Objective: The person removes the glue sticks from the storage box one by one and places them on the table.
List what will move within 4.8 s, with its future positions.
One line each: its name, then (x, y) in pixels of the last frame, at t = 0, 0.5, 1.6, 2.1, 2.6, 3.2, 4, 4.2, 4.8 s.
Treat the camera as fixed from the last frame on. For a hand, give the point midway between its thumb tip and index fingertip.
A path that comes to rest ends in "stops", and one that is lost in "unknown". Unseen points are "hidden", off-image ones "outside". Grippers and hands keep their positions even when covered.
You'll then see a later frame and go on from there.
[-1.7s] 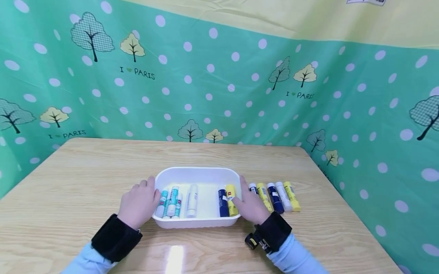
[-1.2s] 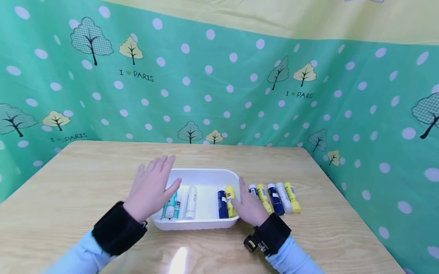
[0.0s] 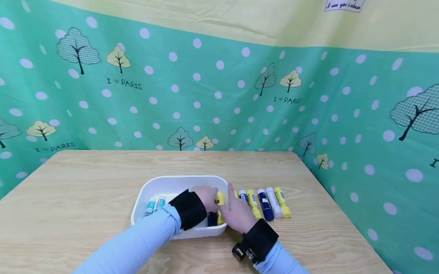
navy blue glue stick: (212, 218) hidden hidden hidden (174, 190) (120, 205) (128, 214) stops
left hand: (213, 203) (206, 207) (204, 205) (205, 203) (179, 183) (125, 196) (133, 205) stops

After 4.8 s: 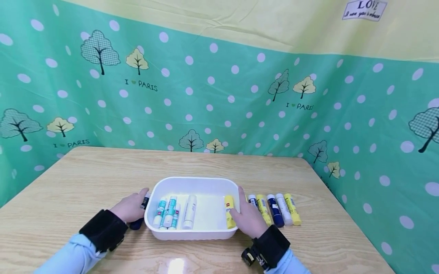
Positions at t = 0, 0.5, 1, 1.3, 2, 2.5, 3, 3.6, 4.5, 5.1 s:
left hand: (144, 203) (143, 198) (136, 177) (149, 166) (225, 187) (231, 201) (225, 212) (222, 212) (220, 207) (225, 208)

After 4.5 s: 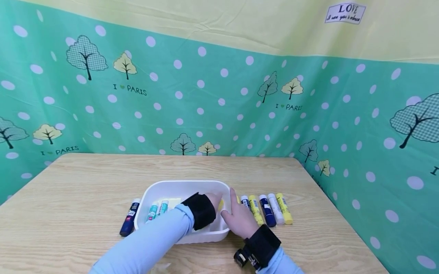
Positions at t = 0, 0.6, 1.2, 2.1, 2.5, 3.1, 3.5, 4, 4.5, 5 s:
yellow glue stick: (220, 207) hidden hidden (146, 187) (120, 202) (112, 214) (113, 216) (114, 217) stops
left hand: (212, 209) (217, 210) (213, 209) (150, 181) (126, 196) (117, 209) (119, 210) (121, 210) (123, 204) (122, 201)

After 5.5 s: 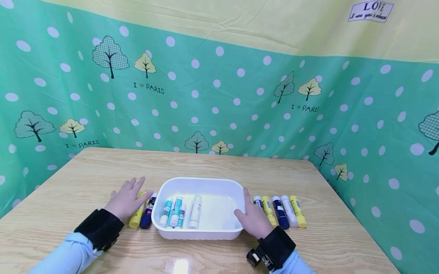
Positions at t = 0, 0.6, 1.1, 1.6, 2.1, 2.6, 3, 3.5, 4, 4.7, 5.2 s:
white glue stick: (195, 212) (195, 212) (195, 212) (195, 212) (193, 217) (194, 217) hidden hidden hidden hidden (171, 181)
left hand: (143, 187) (164, 168) (214, 170) (205, 196) (201, 202) (196, 207) (197, 204) (200, 204) (205, 203) (206, 191) (174, 179)

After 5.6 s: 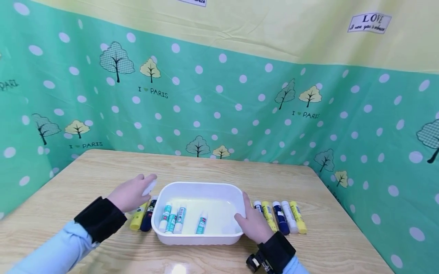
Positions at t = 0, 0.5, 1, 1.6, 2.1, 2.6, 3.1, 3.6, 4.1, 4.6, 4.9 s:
white glue stick: (145, 192) (130, 201) (128, 208) stops
left hand: (149, 189) (134, 193) (132, 198) (131, 199) (130, 196) (127, 195) (138, 180) (172, 173) (214, 186) (209, 209) (207, 213)

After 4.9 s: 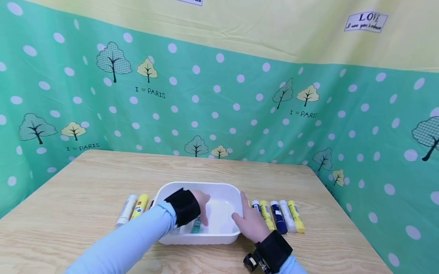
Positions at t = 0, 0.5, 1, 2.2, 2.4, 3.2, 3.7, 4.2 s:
small teal and white glue stick: (197, 225) (195, 225) (193, 226) hidden hidden (129, 193) (120, 202) (119, 209)
left hand: (205, 213) (201, 215) (201, 213) (198, 191) (185, 183) (128, 189) (120, 196) (119, 201)

